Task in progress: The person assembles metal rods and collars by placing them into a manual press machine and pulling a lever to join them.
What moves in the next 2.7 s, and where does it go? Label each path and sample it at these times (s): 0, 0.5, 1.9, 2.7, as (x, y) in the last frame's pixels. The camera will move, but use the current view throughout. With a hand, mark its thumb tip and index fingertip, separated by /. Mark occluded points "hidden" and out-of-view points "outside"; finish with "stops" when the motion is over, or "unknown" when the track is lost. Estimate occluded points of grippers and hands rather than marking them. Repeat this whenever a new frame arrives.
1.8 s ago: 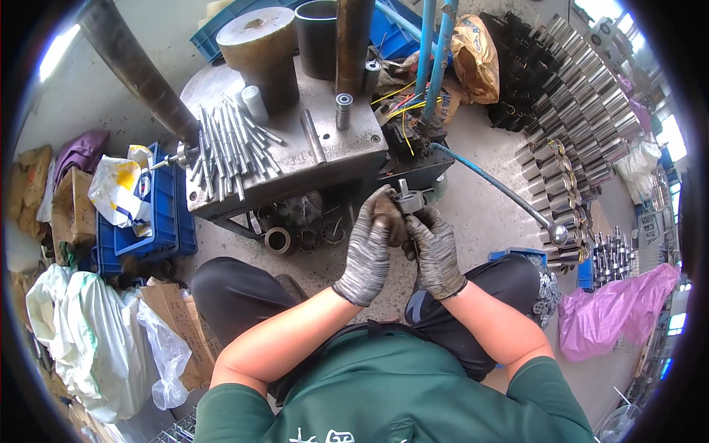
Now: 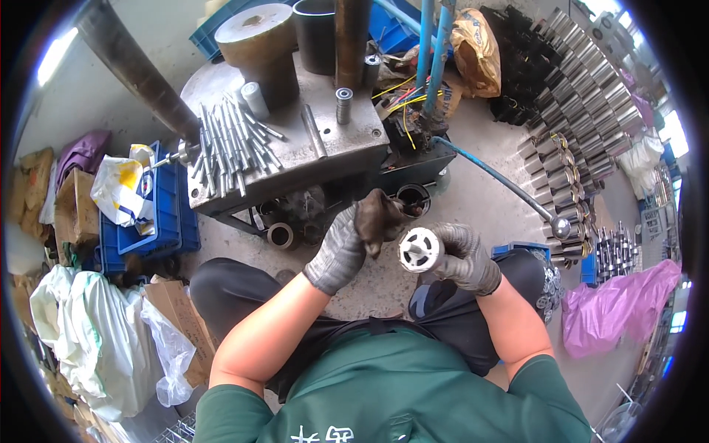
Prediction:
metal collar and rod assembly: (421, 249) (394, 279) (167, 155) (178, 150)
dirty brown rag: (378, 219) (363, 207) hidden hidden
left hand: (383, 210)/(392, 214) (358, 206)/(364, 210) (184, 160)/(172, 156) (206, 166)/(192, 161)
right hand: (430, 270)/(412, 244) (406, 290)/(399, 273) (354, 247)/(350, 227) (378, 221)/(369, 215)

